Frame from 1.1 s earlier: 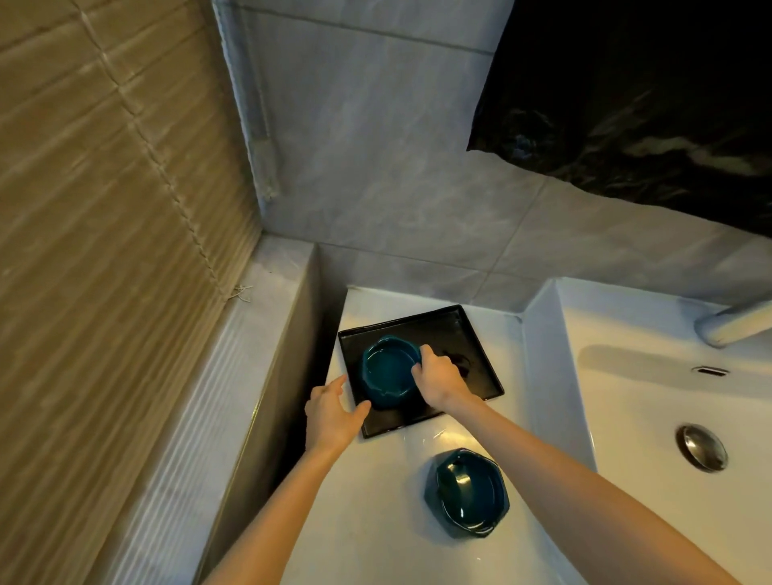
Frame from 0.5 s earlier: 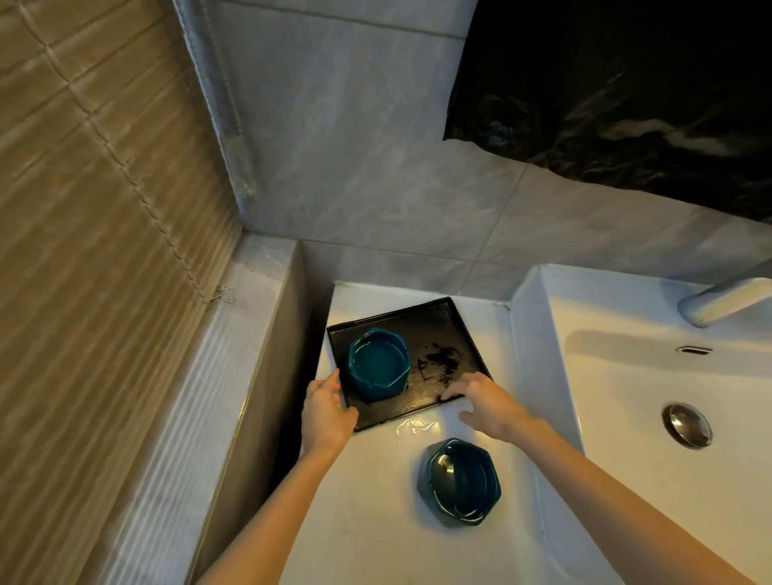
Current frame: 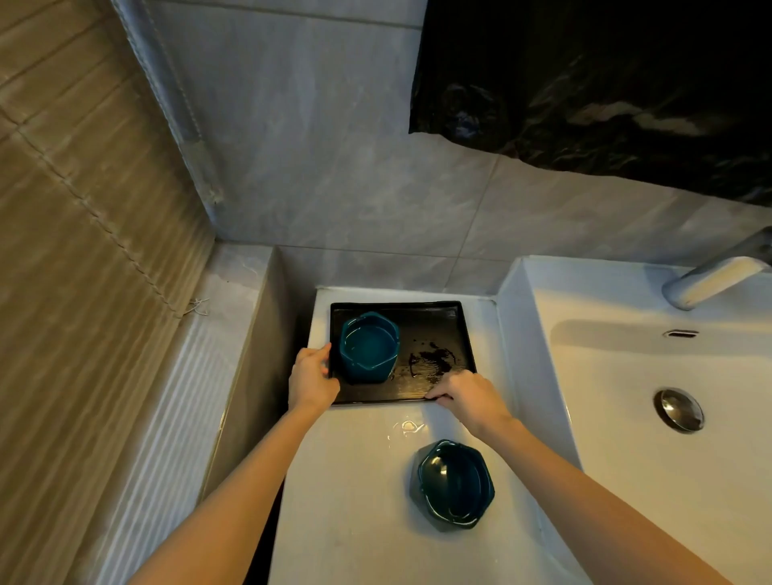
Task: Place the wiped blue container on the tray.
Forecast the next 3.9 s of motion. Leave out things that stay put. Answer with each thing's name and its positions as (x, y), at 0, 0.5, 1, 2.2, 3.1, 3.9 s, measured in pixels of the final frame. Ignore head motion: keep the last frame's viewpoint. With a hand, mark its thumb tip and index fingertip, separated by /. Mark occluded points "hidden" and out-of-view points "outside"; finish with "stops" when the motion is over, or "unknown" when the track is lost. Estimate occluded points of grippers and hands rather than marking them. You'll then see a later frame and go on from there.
black rectangular tray: (401, 352) (404, 334) stops
blue faceted ceramic container: (369, 346) (372, 326) (371, 323) (373, 313) (374, 305) (373, 302)
blue faceted ceramic container: (455, 484) (455, 484) (455, 484) (453, 481) (437, 341) (435, 318)
left hand: (325, 379)/(325, 340) (329, 353)/(335, 324) (344, 367)/(328, 334) (426, 483)/(406, 445) (377, 340)/(369, 309) (370, 327)/(369, 315)
right hand: (436, 393)/(422, 387) (435, 376)/(422, 370) (386, 346)/(385, 320) (473, 470)/(478, 451) (463, 344)/(464, 347) (424, 337)/(432, 321)

